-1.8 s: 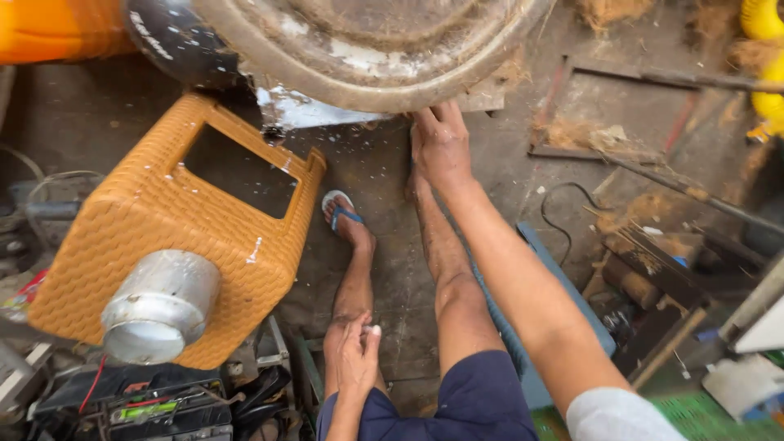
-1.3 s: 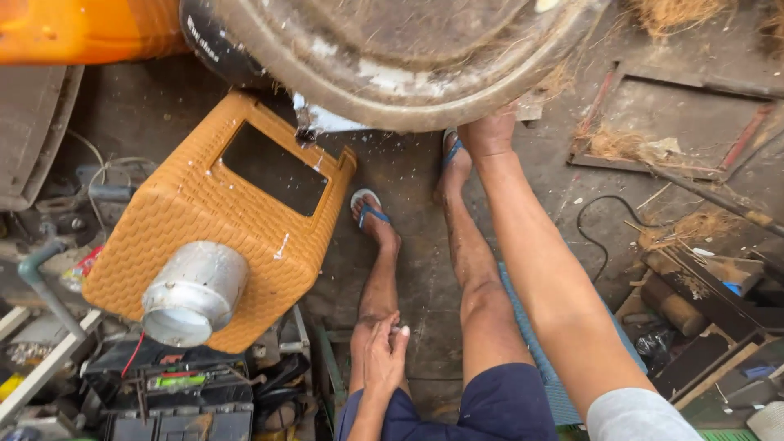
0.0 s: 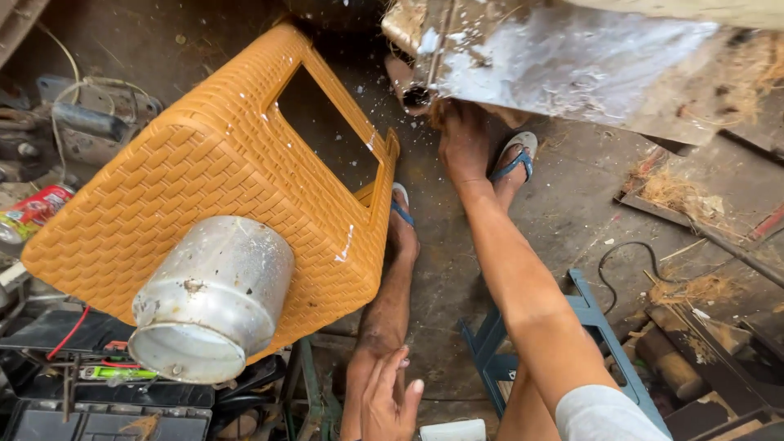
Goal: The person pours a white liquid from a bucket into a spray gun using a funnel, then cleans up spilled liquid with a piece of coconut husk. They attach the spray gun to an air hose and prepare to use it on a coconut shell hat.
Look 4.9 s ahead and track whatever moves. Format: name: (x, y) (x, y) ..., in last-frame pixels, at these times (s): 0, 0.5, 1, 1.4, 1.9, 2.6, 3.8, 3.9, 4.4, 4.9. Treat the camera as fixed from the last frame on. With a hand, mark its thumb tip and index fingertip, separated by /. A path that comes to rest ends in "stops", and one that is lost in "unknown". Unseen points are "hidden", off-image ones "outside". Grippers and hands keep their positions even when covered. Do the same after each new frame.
white-stained piece of coconut husk: (441, 115) (447, 134) (740, 296) outside outside outside hidden hidden hidden hidden
left hand: (417, 377)/(404, 348) (408, 381)/(392, 350) outside unknown
right hand: (453, 127)/(450, 114) (458, 160)/(455, 140) (696, 307)/(720, 288) outside outside outside outside outside outside outside

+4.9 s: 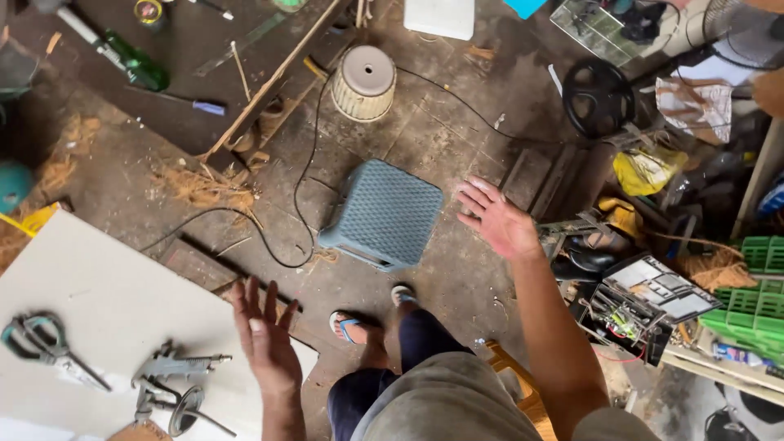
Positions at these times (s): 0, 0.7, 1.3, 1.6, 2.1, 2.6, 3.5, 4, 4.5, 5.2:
left hand: (256, 322)/(235, 285) (410, 194)/(383, 189) (484, 66)/(463, 69) outside/(462, 1) outside outside outside outside outside outside
right hand: (500, 196)/(471, 176) (628, 141)/(588, 133) (651, 67)/(614, 60) (636, 29)/(603, 28) outside outside outside outside outside outside

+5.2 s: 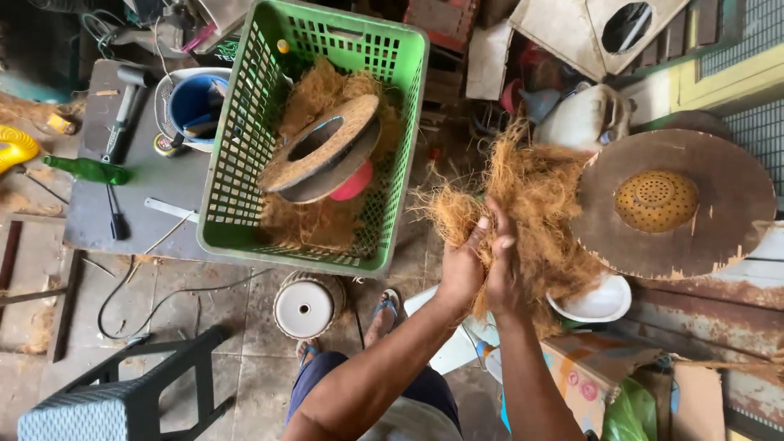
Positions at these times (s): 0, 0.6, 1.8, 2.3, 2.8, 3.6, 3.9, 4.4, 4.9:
clump of clean brown coconut fiber: (463, 220) (484, 240) (529, 289) (505, 332) (527, 273) (510, 239) (525, 249) (540, 264) (554, 298)
left hand: (490, 232)/(478, 213) (501, 236)/(499, 241) (551, 278)/(547, 282) (541, 310)/(539, 302) (556, 263)/(527, 254) (533, 253)/(525, 255) (533, 264)/(529, 266) (549, 274)/(539, 276) (559, 335)/(556, 270)
right hand: (510, 237)/(495, 201) (501, 281)/(508, 277) (504, 292)/(535, 264) (515, 326)/(538, 269) (498, 295)/(524, 269) (572, 285)/(572, 257) (561, 283)/(553, 247) (598, 282)/(556, 258) (543, 303)/(555, 280)

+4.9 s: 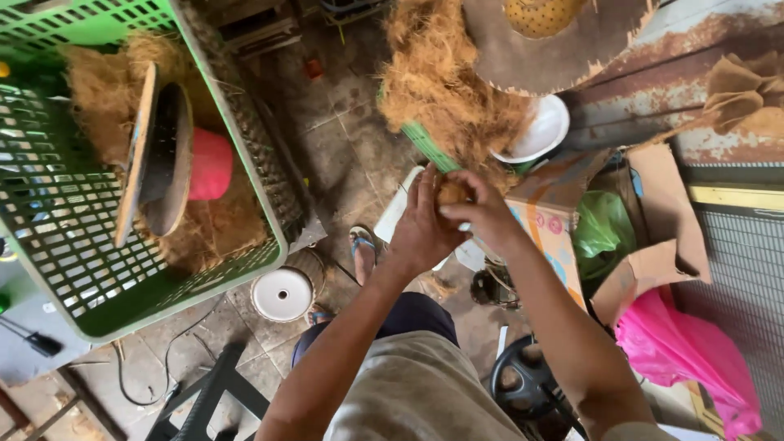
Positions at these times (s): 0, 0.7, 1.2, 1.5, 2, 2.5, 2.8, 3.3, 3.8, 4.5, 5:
left hand: (469, 233)/(436, 168) (269, 309)/(241, 238) outside outside outside outside outside outside outside outside outside
right hand: (443, 208)/(449, 172) (484, 94)/(418, 71) outside outside outside outside outside outside outside outside outside

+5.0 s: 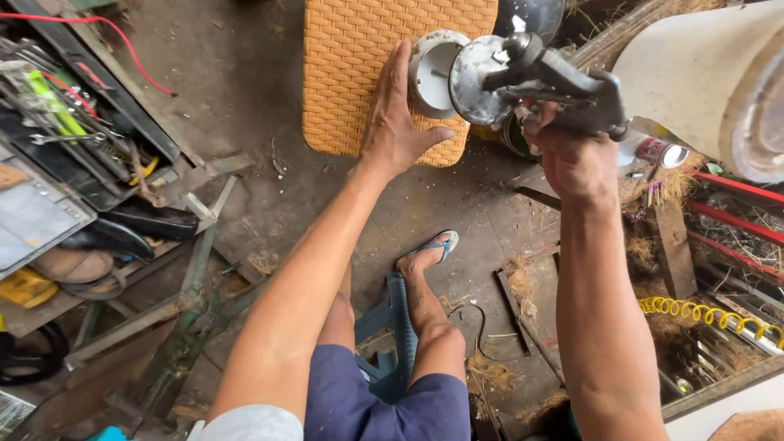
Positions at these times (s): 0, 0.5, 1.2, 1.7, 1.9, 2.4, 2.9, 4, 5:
metal spray gun with lid and siphon tube: (539, 83) (490, 77) (485, 87) (472, 107) (466, 102) (461, 110) (450, 103) outside outside
aluminum spray gun cup: (437, 75) (424, 77) (433, 78) (436, 74) (441, 72) (431, 77) (430, 72) (650, 340) outside
left hand: (453, 133)/(401, 44) (460, 117)/(412, 35) (456, 113)/(416, 33) (464, 130)/(416, 35) (455, 121)/(417, 31) (404, 96)/(424, 37) (358, 46)/(413, 35) (632, 234)/(736, 282) outside
right hand: (532, 123)/(566, 99) (504, 83)/(511, 81) (491, 103)/(490, 115) (430, 149)/(447, 111) (448, 151)/(463, 105) (422, 111)/(441, 45) (418, 95)/(443, 38) outside outside

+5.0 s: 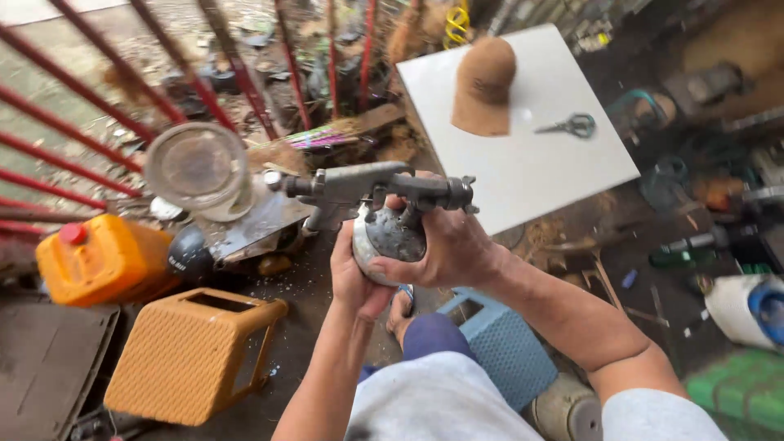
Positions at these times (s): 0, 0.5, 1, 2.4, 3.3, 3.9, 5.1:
metal spray gun with lid and siphon tube: (374, 190) (575, 133) (608, 146) (568, 130) (568, 130) (572, 131) (567, 148)
aluminum spray gun cup: (383, 245) (549, 181) (589, 169) (555, 132) (555, 132) (556, 134) (538, 150)
left hand: (354, 210)/(389, 207) (497, 200)/(502, 204) (581, 154)/(593, 127) (572, 140)/(546, 125) (568, 139)/(552, 128) (566, 152)/(562, 137) (576, 162)/(565, 147)
right hand: (375, 264)/(398, 203) (542, 189)/(571, 164) (570, 177)/(599, 147) (581, 155)/(586, 158) (583, 153)/(588, 151) (609, 143)/(610, 142) (563, 150)/(567, 151)

